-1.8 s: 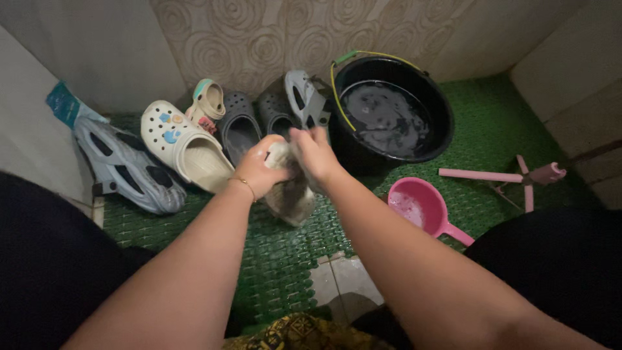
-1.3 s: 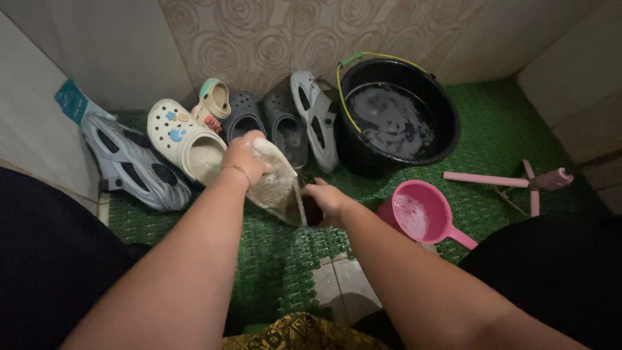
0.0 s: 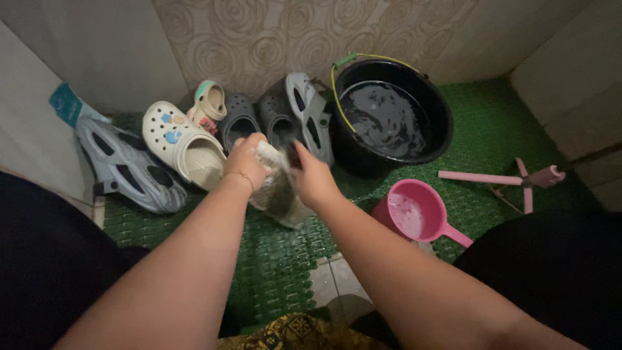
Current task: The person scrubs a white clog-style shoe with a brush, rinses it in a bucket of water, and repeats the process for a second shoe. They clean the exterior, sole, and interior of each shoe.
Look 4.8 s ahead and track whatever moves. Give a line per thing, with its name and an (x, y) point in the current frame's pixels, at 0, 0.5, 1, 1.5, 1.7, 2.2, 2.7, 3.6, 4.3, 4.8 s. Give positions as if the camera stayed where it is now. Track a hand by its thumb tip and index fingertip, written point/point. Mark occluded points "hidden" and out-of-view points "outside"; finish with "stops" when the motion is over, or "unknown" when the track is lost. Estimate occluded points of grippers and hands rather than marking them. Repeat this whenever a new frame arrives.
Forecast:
white clog shoe: (278, 187) (279, 184) (281, 186) (281, 187) (287, 195) (274, 190) (272, 185) (301, 174) (295, 176) (291, 178)
dark scrub brush with pale bristles: (291, 160) (296, 169) (299, 168) (301, 172) (273, 135) (287, 169) (290, 179) (397, 139) (284, 126) (297, 157)
left hand: (269, 172)/(264, 143) (273, 169)/(267, 141) (275, 169)/(270, 140) (273, 172)/(267, 143) (275, 166)/(265, 145) (267, 166)/(262, 141) (270, 166)/(250, 138) (311, 170)/(284, 123) (310, 175)/(288, 128) (300, 161)/(288, 122)
right hand: (291, 172)/(294, 140) (293, 179)/(300, 148) (296, 174)/(299, 147) (296, 182)/(301, 154) (282, 152)/(281, 121) (290, 186)/(296, 157) (287, 191)/(297, 165) (412, 117)/(395, 110) (281, 132)/(283, 105) (294, 172)/(296, 138)

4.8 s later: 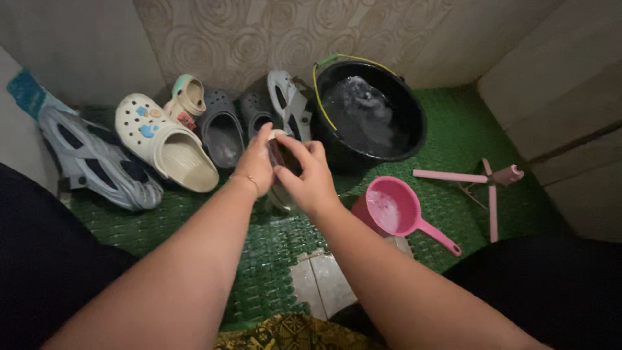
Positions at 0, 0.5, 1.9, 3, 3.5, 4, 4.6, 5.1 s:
white clog shoe: (278, 180) (298, 185) (282, 176) (265, 181) (271, 183) (278, 179) (275, 179) (255, 176)
dark scrub brush with pale bristles: (285, 158) (298, 137) (307, 190) (290, 180) (296, 184) (302, 182) (297, 190) (275, 182)
left hand: (287, 163)/(276, 124) (311, 186)/(296, 134) (279, 193)/(274, 140) (255, 199)/(251, 152) (261, 197)/(256, 150) (263, 193)/(268, 152) (265, 193)/(260, 149) (257, 186)/(238, 154)
right hand: (281, 173)/(284, 139) (299, 144)/(303, 117) (299, 188)/(305, 164) (282, 188)/(293, 161) (285, 188)/(298, 164) (289, 176)/(303, 159) (289, 196)/(300, 175) (274, 195)/(280, 173)

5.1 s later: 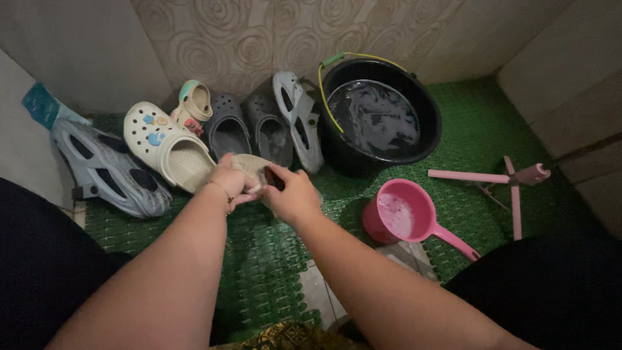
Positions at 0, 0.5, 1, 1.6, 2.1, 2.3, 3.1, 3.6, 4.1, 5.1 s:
white clog shoe: (253, 175) (252, 170) (289, 187) (294, 191) (285, 165) (285, 161) (284, 161) (286, 188) (283, 191) (268, 190)
dark scrub brush with pale bristles: (272, 181) (267, 170) (281, 173) (286, 173) (301, 162) (297, 154) (294, 151) (295, 157) (324, 176) (299, 201)
left hand: (254, 185)/(234, 153) (250, 183)/(238, 146) (275, 145)/(268, 147) (281, 150)/(275, 150) (297, 147)/(293, 142) (300, 146)/(288, 130) (299, 145)/(287, 128) (288, 139)/(278, 141) (269, 177)/(276, 152) (254, 180)/(240, 150)
right hand: (271, 194)/(277, 171) (262, 178)/(272, 157) (279, 154)/(281, 155) (363, 100)/(369, 102) (396, 122)/(385, 126) (367, 105)/(349, 108) (334, 93)/(317, 107) (297, 156)/(292, 135) (321, 171)/(320, 165) (287, 206)/(303, 181)

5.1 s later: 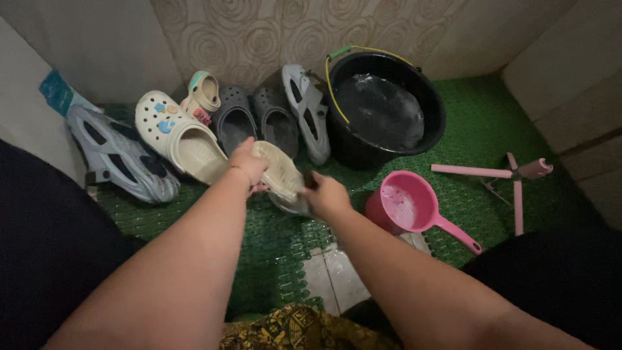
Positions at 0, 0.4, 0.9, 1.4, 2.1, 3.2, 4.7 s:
white clog shoe: (280, 176) (280, 184) (282, 187) (282, 188) (288, 184) stops
dark scrub brush with pale bristles: (310, 188) (321, 202) (329, 209) (327, 209) (329, 212) stops
left hand: (266, 165)/(253, 137) (262, 180)/(247, 152) (261, 181)/(244, 153) (259, 183)/(243, 152) (279, 176)/(259, 158) (284, 180)/(257, 154) (291, 179)/(268, 164)
right hand: (298, 191)/(314, 169) (312, 206)/(325, 185) (324, 207)/(334, 195) (323, 214)/(330, 198) (324, 216)/(331, 202) stops

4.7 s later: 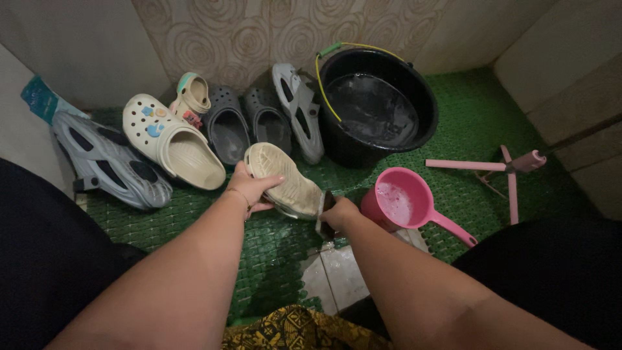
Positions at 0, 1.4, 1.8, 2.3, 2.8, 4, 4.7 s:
white clog shoe: (284, 181) (270, 109) (269, 80) (257, 72) (238, 93) (273, 91) (291, 101)
dark scrub brush with pale bristles: (326, 214) (352, 126) (339, 109) (321, 101) (287, 107) (369, 93) (301, 57)
left hand: (283, 180)/(260, 166) (233, 76)/(213, 77) (221, 48)/(228, 43) (253, 67)/(273, 61) (235, 78)/(256, 78) (260, 76)/(284, 82) (279, 81)/(305, 84)
right hand: (319, 219)/(326, 207) (361, 112)/(346, 110) (329, 111)/(328, 98) (301, 112)/(316, 90) (293, 90)/(295, 79) (378, 87)/(360, 82) (290, 66)/(293, 39)

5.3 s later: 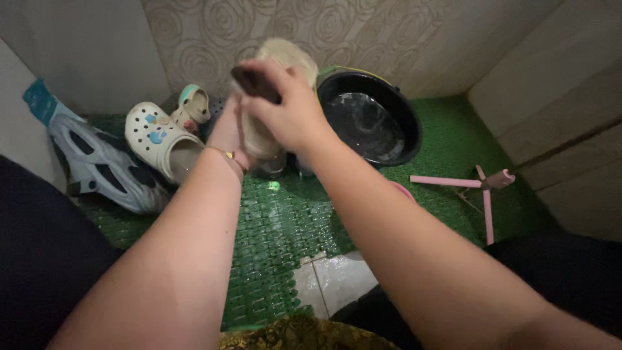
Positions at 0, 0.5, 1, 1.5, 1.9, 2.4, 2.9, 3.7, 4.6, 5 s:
white clog shoe: (273, 103) (285, 102) (283, 111) (294, 103) (295, 105) (281, 83) (279, 104) (265, 105) (259, 116) (255, 111)
dark scrub brush with pale bristles: (256, 85) (299, 81) (284, 89) (313, 70) (313, 69) (316, 65) (291, 77) (291, 111) (285, 117) (327, 120)
left hand: (244, 80)/(279, 77) (260, 79)/(295, 90) (266, 84)/(297, 93) (273, 82)/(304, 88) (274, 86)/(304, 91) (244, 79)/(284, 76) (252, 94)/(287, 93) (246, 93)/(281, 95) (242, 103)/(265, 100) (225, 96)/(250, 99)
right hand: (254, 105)/(255, 64) (284, 92)/(285, 62) (284, 100)/(286, 66) (294, 88)/(298, 53) (300, 80)/(305, 44) (295, 76)/(304, 45) (283, 92)/(286, 55) (279, 124)/(282, 93) (278, 133)/(287, 100) (337, 116)/(326, 105)

